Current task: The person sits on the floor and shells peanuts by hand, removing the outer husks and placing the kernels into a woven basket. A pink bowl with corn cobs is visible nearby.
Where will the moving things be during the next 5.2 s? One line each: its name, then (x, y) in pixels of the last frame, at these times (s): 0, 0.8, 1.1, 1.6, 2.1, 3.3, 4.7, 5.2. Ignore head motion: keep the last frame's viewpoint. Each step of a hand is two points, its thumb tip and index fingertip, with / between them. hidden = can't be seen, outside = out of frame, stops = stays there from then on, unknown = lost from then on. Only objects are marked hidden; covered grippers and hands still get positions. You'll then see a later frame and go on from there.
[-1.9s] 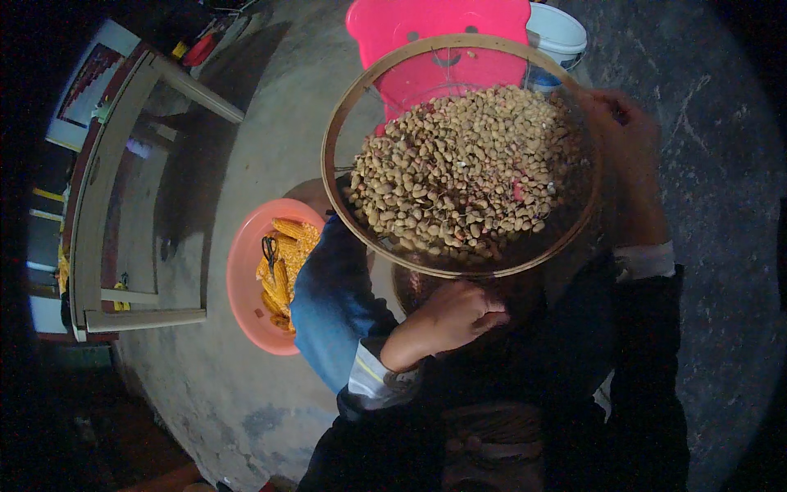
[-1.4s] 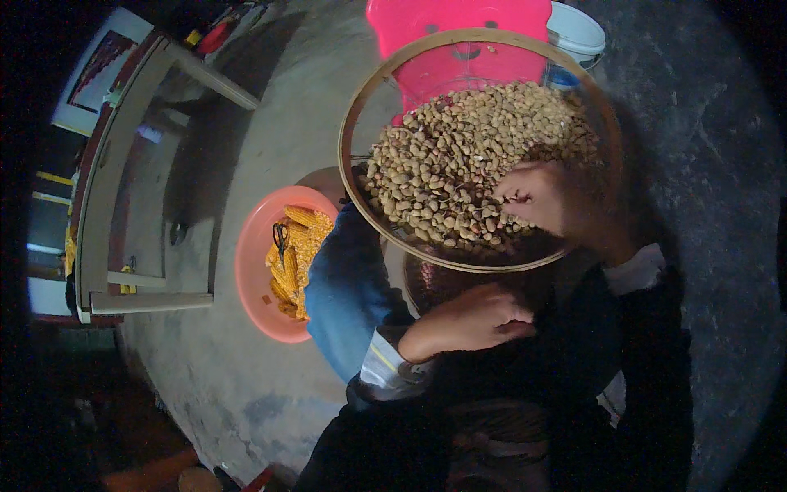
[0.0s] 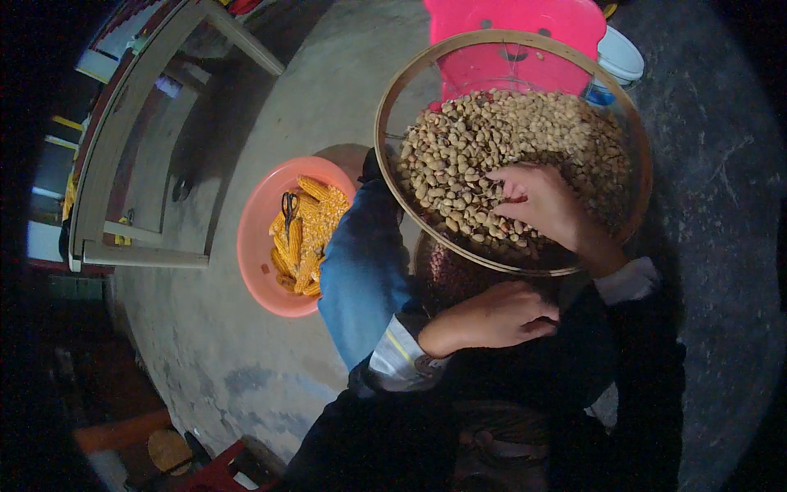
small bunch of peanut pods with stems: hidden (516, 176) (544, 162) (518, 190) (518, 199) (520, 192) (511, 201) (507, 210)
left hand: (550, 334)/(548, 325) (560, 325)/(563, 315) (556, 277)/(569, 268) (518, 211)/(517, 181) (506, 201)/(516, 196) (473, 187)/(506, 188) (509, 207)/(510, 196) (505, 214)/(505, 206)
right hand: (502, 210)/(494, 184) (522, 176)/(515, 173) (550, 152)/(537, 154) (545, 165)/(530, 168) (539, 176)/(520, 176) (540, 177)/(527, 172) (525, 206)/(522, 194) (519, 215)/(519, 204)

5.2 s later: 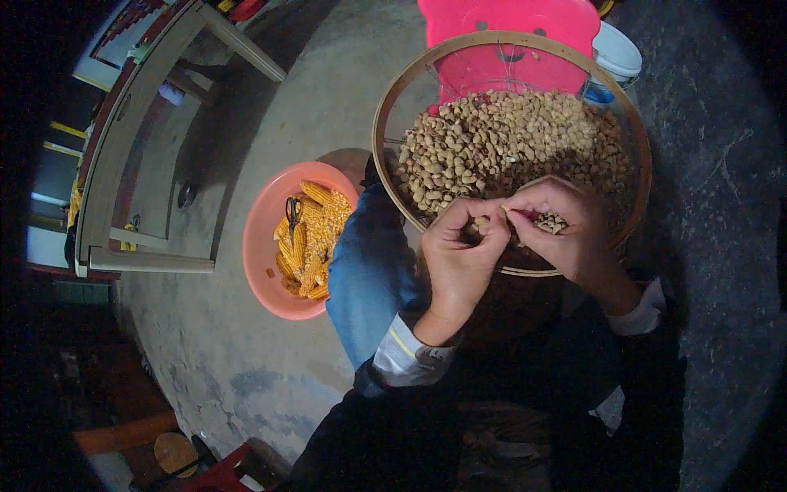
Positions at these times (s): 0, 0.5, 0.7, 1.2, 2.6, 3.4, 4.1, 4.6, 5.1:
small bunch of peanut pods with stems: (503, 210) (509, 210) (511, 215) (509, 206) (502, 219) (495, 210) (518, 199) (515, 202) (511, 201)
left hand: (502, 215)/(502, 206) (503, 213)/(503, 206) (505, 217)/(505, 211) (498, 204)/(503, 200) (477, 195)/(498, 190) (467, 189)/(504, 185) (510, 209)/(510, 194) (505, 208)/(511, 195) (500, 203)/(508, 193)
right hand: (516, 215)/(514, 205) (517, 219)/(518, 207) (520, 220)/(519, 208) (526, 206)/(516, 197) (520, 210)/(522, 197) (519, 230)/(511, 211) (530, 206)/(528, 189) (525, 213)/(527, 198) (526, 208)/(522, 193)

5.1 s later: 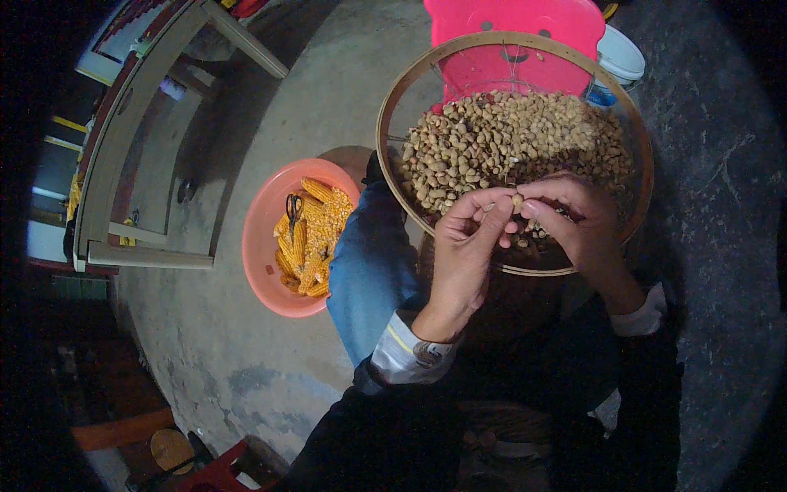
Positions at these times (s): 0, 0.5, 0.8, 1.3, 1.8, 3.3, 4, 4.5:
small bunch of peanut pods with stems: (516, 200) (517, 204) (514, 207) (519, 206) (522, 208) (521, 211) (504, 240) (503, 233)
left hand: (506, 202)/(514, 193) (517, 210)/(518, 200) (515, 214)/(516, 208) (517, 208)/(519, 202) (521, 210)/(522, 209) (496, 198)/(521, 193) (464, 184)/(495, 180) (454, 183)/(507, 171)
right hand: (531, 208)/(527, 193) (531, 210)/(528, 197) (527, 221)/(528, 206) (527, 214)/(530, 202) (528, 217)/(528, 201) (533, 216)/(528, 210) (520, 244)/(517, 237) (532, 229)/(533, 214)

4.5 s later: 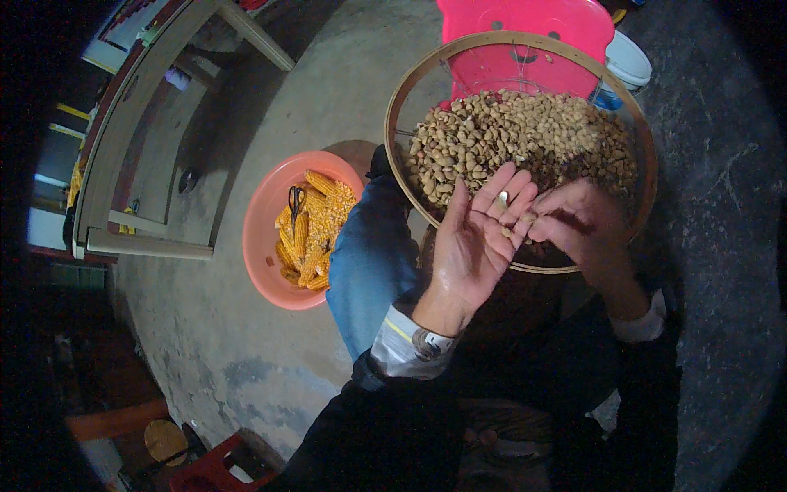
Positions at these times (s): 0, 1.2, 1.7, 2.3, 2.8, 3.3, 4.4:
small bunch of peanut pods with stems: (509, 229) (523, 202) (533, 207) (540, 213) hidden hidden hidden
left hand: (462, 178)/(514, 168) (504, 195)/(518, 189) (529, 211)/(528, 207) (525, 209)/(529, 208) (485, 211)/(499, 215) (567, 244)/(560, 217) (514, 208)/(523, 211)
right hand: (539, 225)/(540, 211) (540, 210)/(538, 194) (544, 219)/(543, 200) (542, 209)/(540, 204) (538, 199)/(499, 190) (557, 211)/(532, 201) (636, 118)/(642, 107)

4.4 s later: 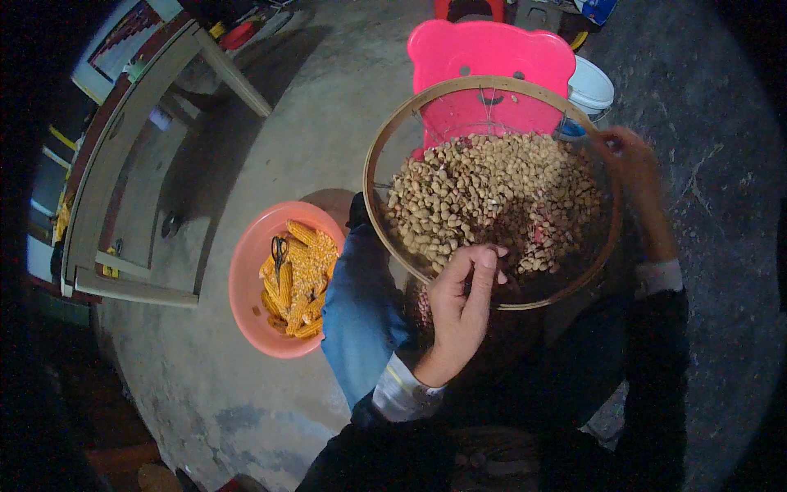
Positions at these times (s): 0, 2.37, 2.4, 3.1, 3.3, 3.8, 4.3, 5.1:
small bunch of peanut pods with long stems: hidden hidden hidden hidden hidden (473, 141) (510, 183) (488, 240)
left hand: (491, 255)/(500, 256) (508, 275)/(515, 262) (508, 276)/(515, 263) (511, 270)/(519, 260) (509, 269)/(520, 260) (516, 272)/(525, 264) (462, 235)/(473, 217) (460, 230)/(474, 225)
right hand: (603, 147)/(608, 134) (465, 128)/(471, 129) (463, 128)/(469, 128) (444, 144)/(456, 138) (444, 142)/(455, 137) (461, 129)/(464, 137) (510, 167)/(502, 172) (487, 243)/(483, 245)

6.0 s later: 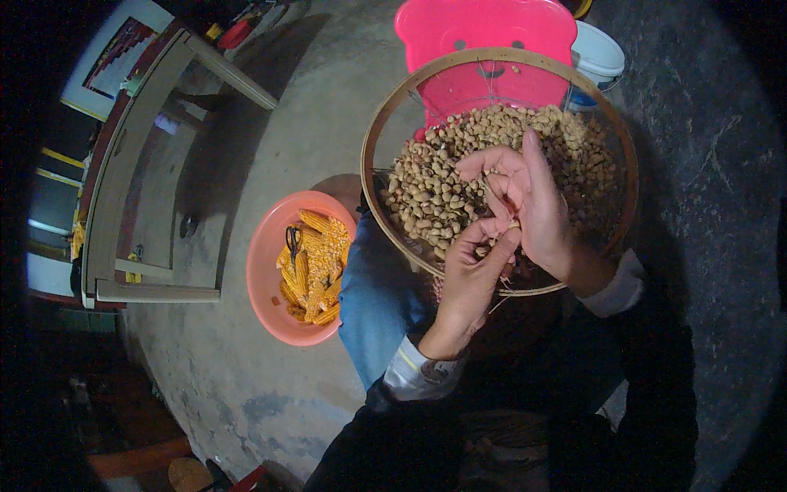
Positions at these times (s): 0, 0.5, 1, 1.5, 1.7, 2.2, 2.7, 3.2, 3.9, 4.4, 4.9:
small bunch of peanut pods with long stems: (513, 223) (488, 223) (477, 217) (478, 221) (478, 227) (466, 245) (468, 248) (462, 250) (467, 253) (470, 255) (480, 241)
left hand: (511, 232)/(514, 225) (483, 225)/(491, 221) (478, 226)/(474, 214) (478, 230)/(471, 222) (479, 233)/(473, 227) (479, 233)/(479, 231) (448, 214)/(480, 207) (444, 213)/(479, 206) (443, 215)/(480, 204) (448, 218)/(479, 211) (455, 217)/(482, 212)
right hand: (528, 134)/(469, 169) (505, 217)/(491, 213) (495, 221)/(492, 210) (492, 227)/(490, 215) (497, 229)/(492, 221) (488, 232)/(489, 225) (502, 192)/(499, 182) (518, 180)/(518, 173) (513, 247)/(503, 236) (490, 257)/(481, 245) (495, 241)/(485, 216)

